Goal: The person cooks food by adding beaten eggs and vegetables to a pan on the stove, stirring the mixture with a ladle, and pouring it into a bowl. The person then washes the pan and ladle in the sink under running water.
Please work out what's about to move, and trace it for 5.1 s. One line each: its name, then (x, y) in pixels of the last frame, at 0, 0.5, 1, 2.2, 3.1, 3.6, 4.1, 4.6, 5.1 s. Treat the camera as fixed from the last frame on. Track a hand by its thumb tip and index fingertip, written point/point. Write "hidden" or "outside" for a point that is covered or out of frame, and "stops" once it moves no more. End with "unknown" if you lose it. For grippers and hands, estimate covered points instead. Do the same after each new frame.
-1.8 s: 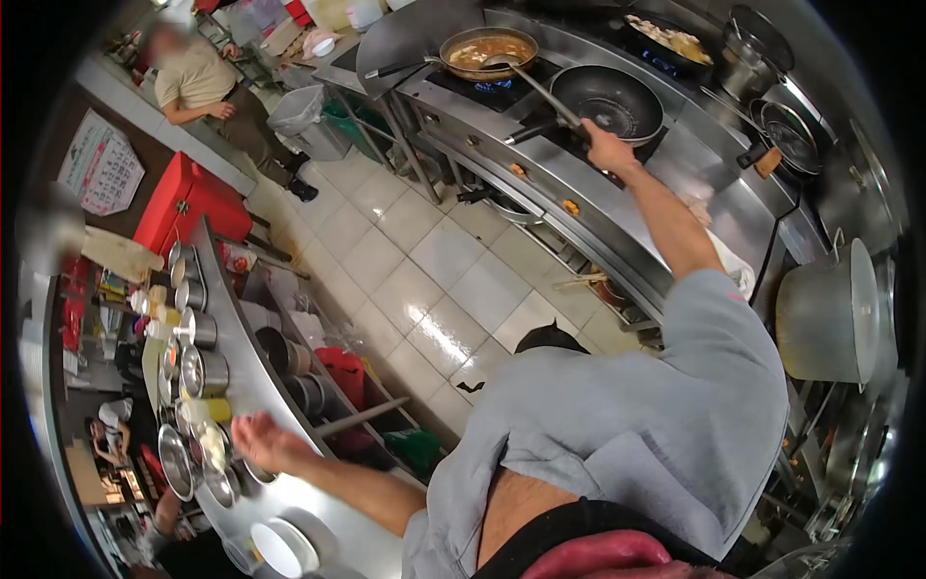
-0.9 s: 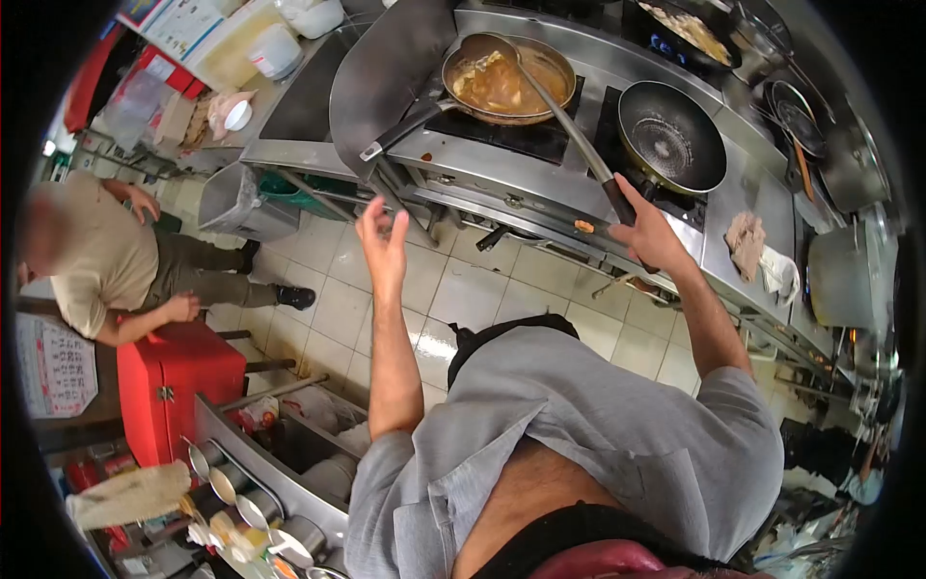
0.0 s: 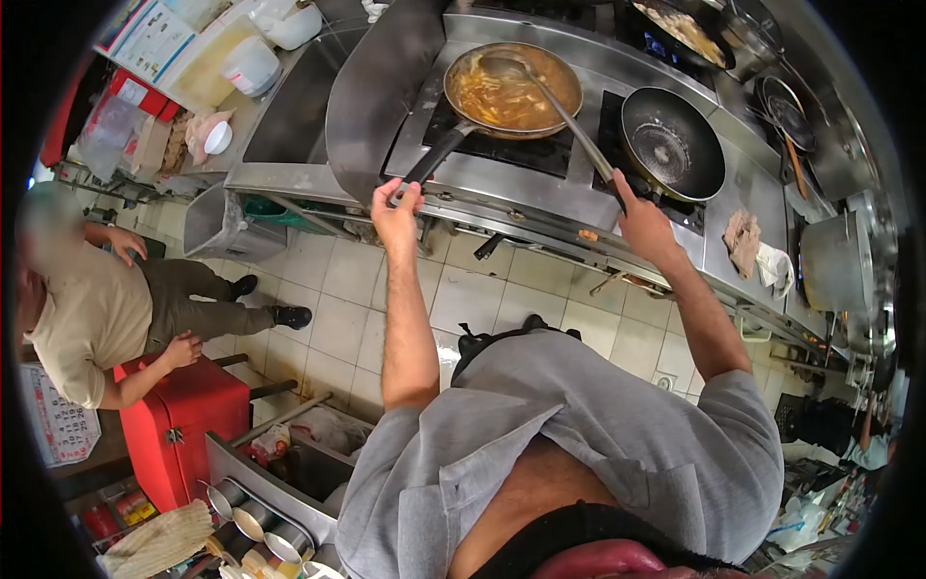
steel frying pan with black handle: (511, 91) (515, 92) (504, 92) (486, 76) (511, 140) (572, 514) outside outside outside
long metal ladle with dark handle: (572, 126) (558, 149) (592, 129) (482, 146) (440, 273) (469, 559) outside outside outside
left hand: (416, 181)/(400, 177) (459, 196)/(451, 190) (429, 181)/(430, 177) (479, 161)/(479, 170) (392, 231)/(404, 229) (452, 449)/(460, 460) outside outside outside
right hand: (623, 215)/(616, 170) (602, 264)/(602, 212) (637, 217)/(632, 170) (466, 211)/(486, 201) (369, 347)/(421, 334) (373, 547)/(416, 570) outside outside outside

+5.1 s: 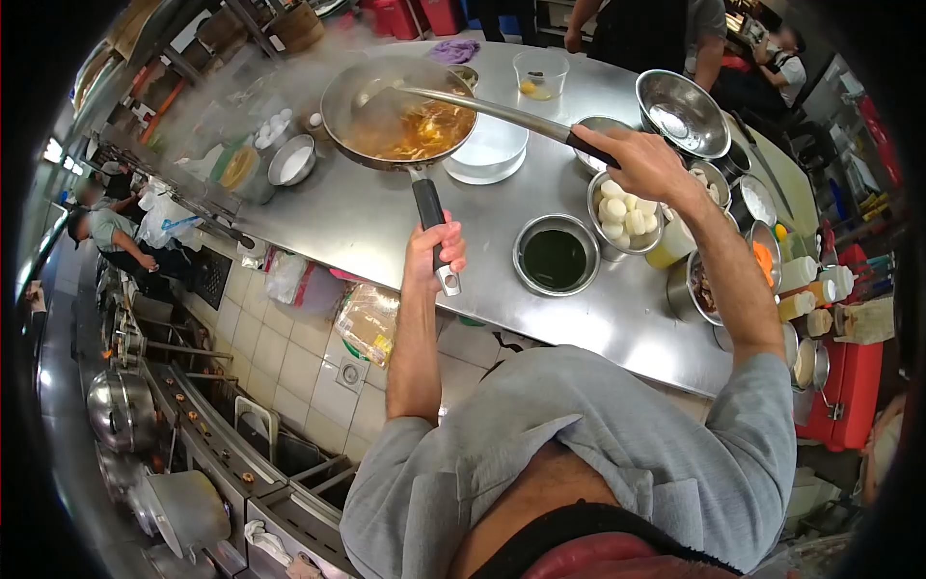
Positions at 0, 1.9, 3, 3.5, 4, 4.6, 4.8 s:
steel frying pan with black handle: (399, 114) (422, 76) (431, 88) (424, 83) (424, 88) (419, 84) (459, 89)
long metal ladle with dark handle: (499, 111) (566, 102) (569, 113) (568, 111) (565, 139) (543, 131) (625, 150)
left hand: (452, 222)/(444, 219) (468, 213)/(454, 202) (464, 211)/(459, 202) (466, 204)/(457, 198) (469, 204)/(461, 200) (446, 193)/(443, 186) (472, 223)/(474, 211)
right hand: (616, 160)/(577, 123) (667, 182)/(647, 138) (686, 160)/(653, 123) (674, 162)/(642, 120) (659, 207)/(638, 161) (644, 211)/(621, 161) (691, 270)/(679, 209)

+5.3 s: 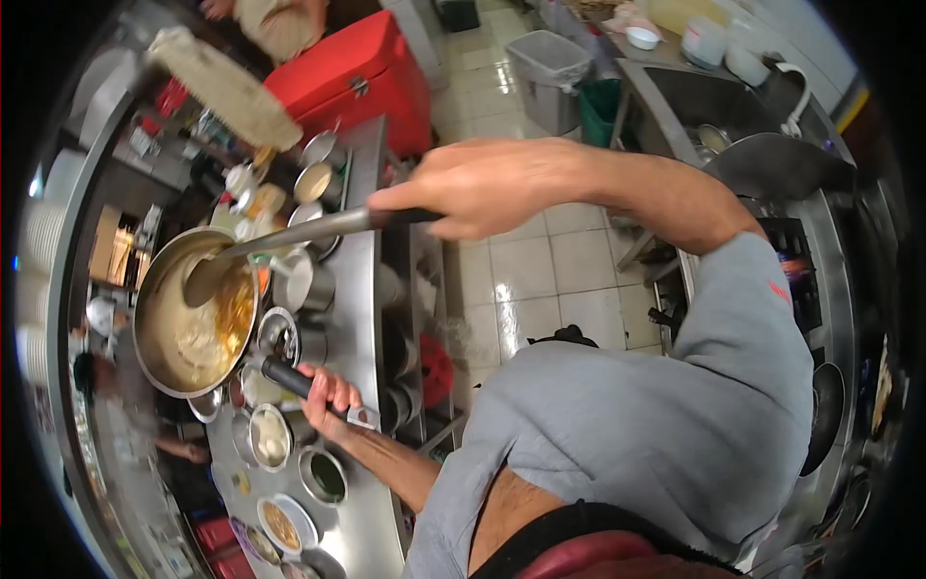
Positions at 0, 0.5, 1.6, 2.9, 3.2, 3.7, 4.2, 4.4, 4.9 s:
steel frying pan with black handle: (197, 313) (466, 24) outside outside outside outside outside (657, 14) (720, 146)
long metal ladle with dark handle: (301, 233) (560, 12) outside (653, 2) (646, 12) (647, 24) (669, 44) (700, 65) (704, 111)
left hand: (314, 377)/(303, 363) (501, 98)/(496, 94) (585, 32)/(583, 27) (582, 33)/(580, 28) (581, 32)/(579, 28) (585, 35)/(584, 30) (604, 35)/(603, 31) (615, 45)/(615, 43) (698, 111)/(692, 108)
right hand: (449, 213)/(387, 199) (631, 58)/(613, 29) (664, 43)/(667, 23) (672, 44)/(671, 21) (681, 48)/(671, 24) (653, 63)/(664, 48) (657, 93)/(676, 86) (656, 102)/(685, 105) (680, 113)/(697, 132)

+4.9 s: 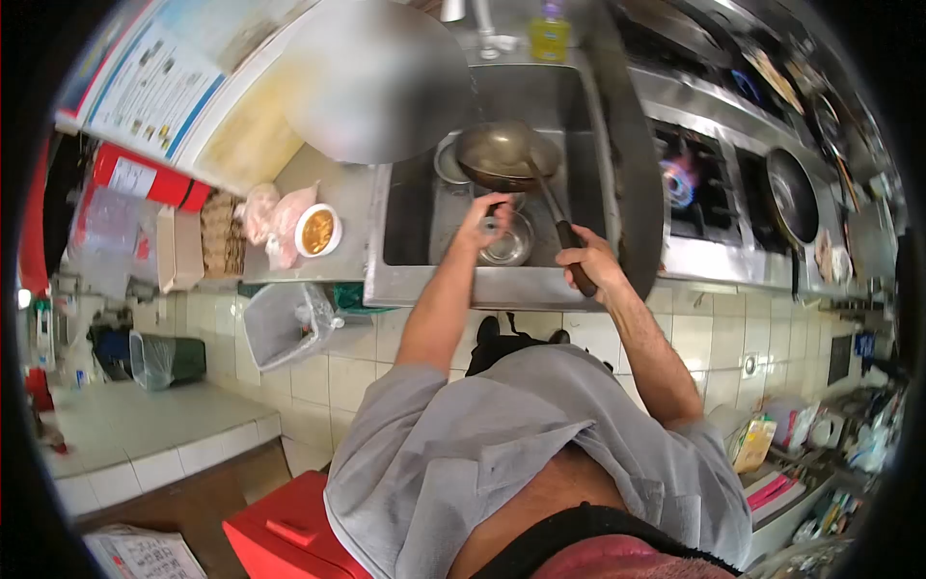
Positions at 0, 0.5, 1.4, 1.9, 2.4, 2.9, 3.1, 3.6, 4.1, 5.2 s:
long metal ladle with dark handle: (548, 200) (521, 187) (589, 269) hidden hidden hidden hidden hidden hidden (507, 171)
small white bowl: (318, 230) (318, 230) (332, 217) (703, 376) (717, 575) outside outside outside hidden hidden
left hand: (507, 190)/(501, 199) (349, 226)/(312, 194) (341, 248)/(361, 180) (661, 399)/(752, 380) (702, 541)/(719, 558) outside outside (764, 456)/(780, 441) (530, 240)/(512, 223) (519, 50)/(523, 39)
right hand: (561, 253)/(569, 226) (528, 232)/(538, 223) (573, 313)/(593, 282) (670, 515)/(688, 506) outside outside outside (771, 535)/(779, 533) (786, 317)/(787, 306) (510, 233)/(522, 221)

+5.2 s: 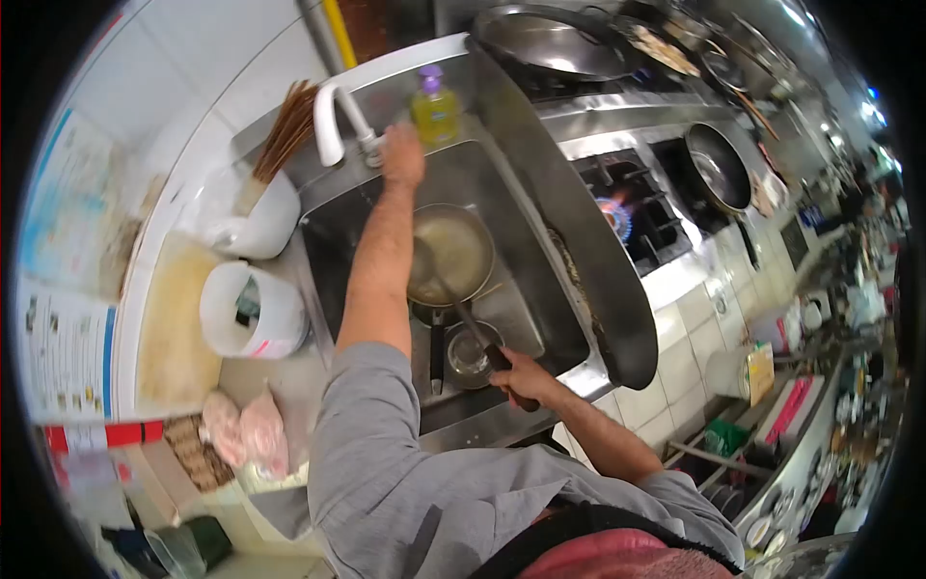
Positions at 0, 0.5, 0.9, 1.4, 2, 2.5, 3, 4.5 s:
long metal ladle with dark handle: (460, 308) (464, 315) (460, 322) (463, 323) (454, 319) (463, 327) (485, 333) hidden
left hand: (412, 147)/(412, 131) (408, 143)/(404, 134) (411, 253)/(394, 226) (418, 249)/(415, 251) (390, 237)/(383, 238) (392, 230)/(388, 237) (380, 204)/(380, 214) (473, 356)/(470, 361)
right hand: (493, 374)/(494, 348) (496, 367)/(499, 370) (504, 384)/(498, 374) (502, 393)/(494, 373) (490, 407)/(482, 377) (496, 414)/(486, 383) (490, 369)/(498, 351) (717, 253)/(717, 247)

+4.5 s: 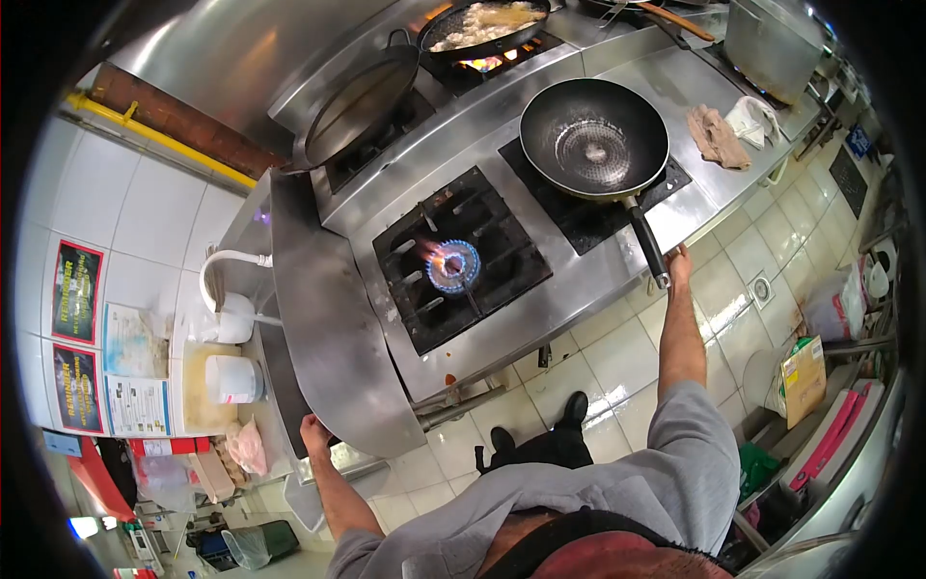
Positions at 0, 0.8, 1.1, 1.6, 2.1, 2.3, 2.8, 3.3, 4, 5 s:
long metal ladle with dark handle: hidden hidden hidden (354, 366) (339, 368) (312, 370) (310, 399) (314, 365) (317, 367) (305, 380)
left hand: (319, 407)/(320, 410) (330, 404)/(329, 398) (342, 405)/(336, 396) (379, 404)/(360, 381) (347, 380)/(350, 386) (325, 370)/(331, 364) (304, 329)/(312, 334) (300, 304)/(288, 292) (290, 307)/(293, 304) (300, 304)/(308, 306)
right hand: (669, 246)/(675, 235) (672, 243)/(673, 234) (672, 242)/(675, 235) (481, 429)/(478, 416) (316, 410)/(341, 396) (309, 413)/(325, 405) (355, 456)/(348, 427) (358, 436)/(351, 408) (357, 439)/(352, 410) (339, 451)/(336, 422)

